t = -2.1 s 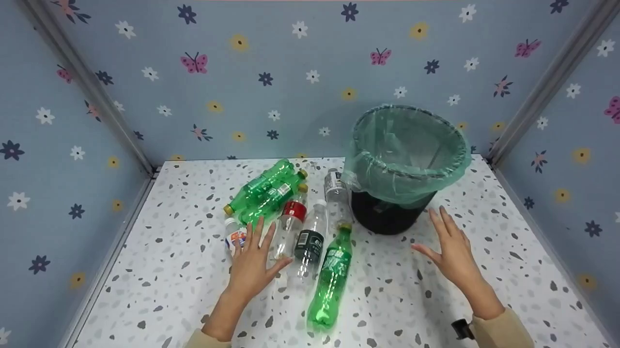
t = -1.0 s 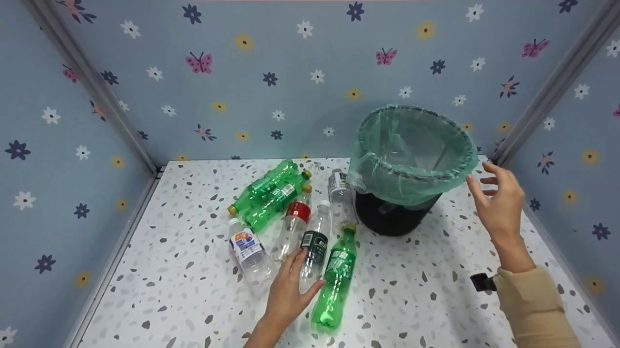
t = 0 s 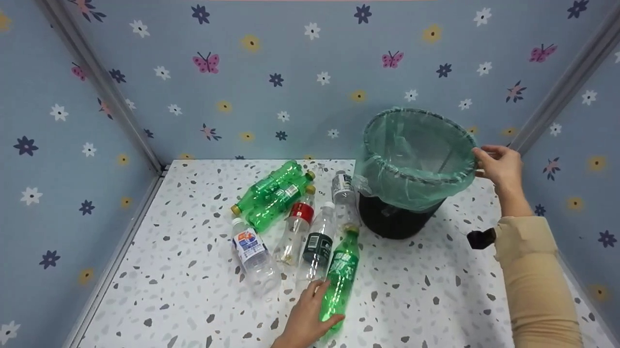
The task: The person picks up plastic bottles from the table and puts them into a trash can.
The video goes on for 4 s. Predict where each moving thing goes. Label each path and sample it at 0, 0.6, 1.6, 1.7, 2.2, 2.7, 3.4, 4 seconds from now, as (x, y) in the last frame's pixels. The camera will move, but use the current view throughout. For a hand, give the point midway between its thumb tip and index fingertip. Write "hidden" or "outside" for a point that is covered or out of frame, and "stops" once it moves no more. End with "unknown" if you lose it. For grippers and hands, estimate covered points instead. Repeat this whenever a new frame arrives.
green soda bottle with yellow cap: (340, 278) (342, 277) (339, 276) (336, 272) (326, 248) (329, 217) (365, 167) (393, 141)
left hand: (331, 291) (331, 298) (324, 295) (321, 292) (310, 274) (312, 246) (340, 193) (371, 158)

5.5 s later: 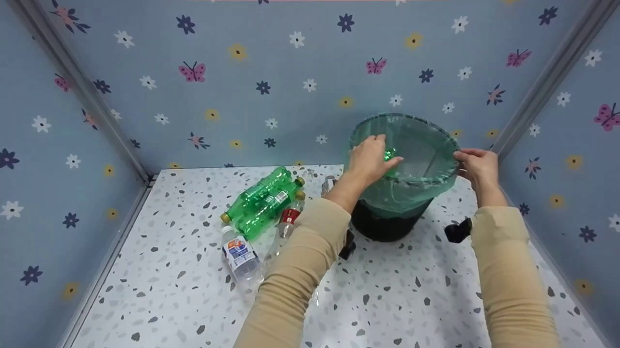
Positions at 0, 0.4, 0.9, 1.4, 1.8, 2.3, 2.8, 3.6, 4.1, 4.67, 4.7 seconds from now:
green soda bottle with yellow cap: (389, 157) (395, 175) stops
clear bottle with dark green label: (304, 253) (304, 253) (304, 253) (304, 253) (304, 253) (304, 253) (312, 254) (314, 251) (312, 238) (314, 206) (314, 203)
left hand: (385, 142) (379, 145) (362, 148) (334, 176) (318, 206) (312, 230) (306, 234) (306, 235) (306, 225) (306, 191) (307, 189)

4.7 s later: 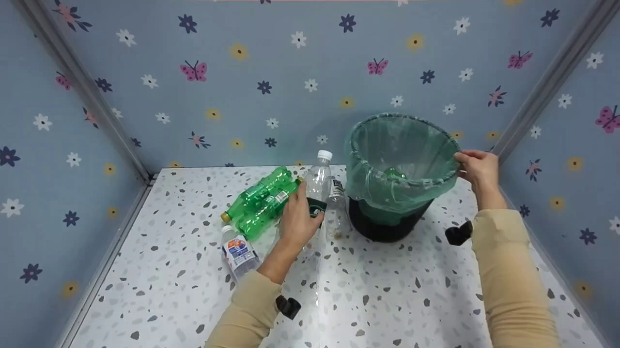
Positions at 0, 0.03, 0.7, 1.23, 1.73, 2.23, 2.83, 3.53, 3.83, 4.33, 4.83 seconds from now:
clear bottle with dark green label: (315, 206) (315, 203) (342, 153) (372, 136) (382, 141) (385, 150) (404, 153) (413, 172) stops
left hand: (307, 191) (307, 189) (336, 144) (374, 125) (393, 135) (397, 144) (395, 137) (334, 152) (305, 163) (266, 184) (244, 211)

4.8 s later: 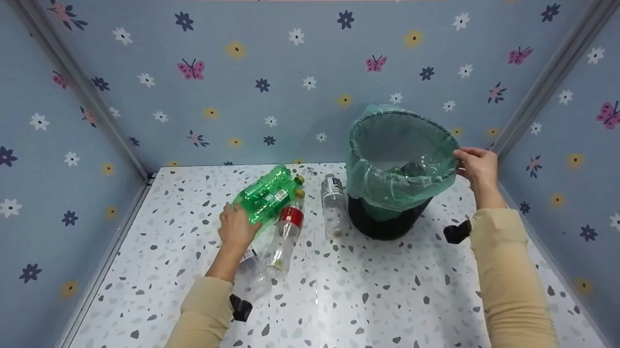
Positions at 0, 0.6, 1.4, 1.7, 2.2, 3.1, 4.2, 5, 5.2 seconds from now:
clear bottle with blue and orange label: (247, 263) (247, 263) (243, 265) (239, 265) (237, 247) (277, 198) (355, 143) (368, 125) (368, 128)
left hand: (242, 210) (229, 230) (235, 245) (230, 244) (222, 226) (259, 181) (332, 125) (350, 113) (354, 117)

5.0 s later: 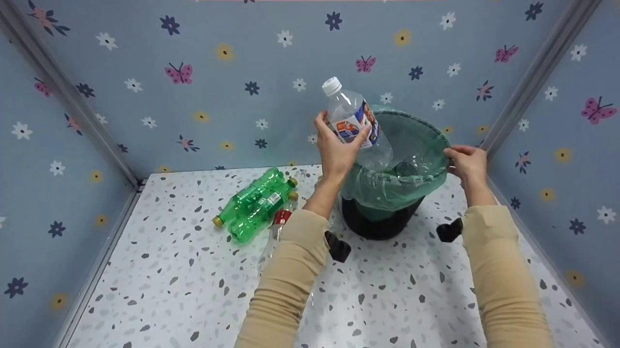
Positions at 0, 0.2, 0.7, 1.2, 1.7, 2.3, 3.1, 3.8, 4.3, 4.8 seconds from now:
clear bottle with blue and orange label: (358, 127) (358, 129) (367, 144) (367, 170) stops
clear bottle with red label: (278, 228) (278, 228) (278, 228) (278, 228) (278, 228) (278, 228) (280, 230) (280, 230) (280, 218) (285, 201)
left hand: (341, 115) (344, 118) (352, 130) (344, 140) (318, 171) (290, 211) (273, 230) (275, 233) (270, 222) (273, 205)

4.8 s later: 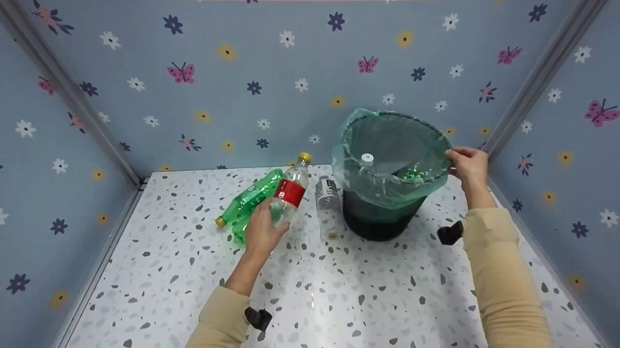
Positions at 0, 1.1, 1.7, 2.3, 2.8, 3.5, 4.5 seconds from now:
clear bottle with red label: (286, 201) (334, 146) (359, 134) (373, 138) (387, 163) (378, 166) (378, 166)
left hand: (274, 205) (317, 150) (344, 134) (363, 136) (376, 135) (350, 129) (315, 180)

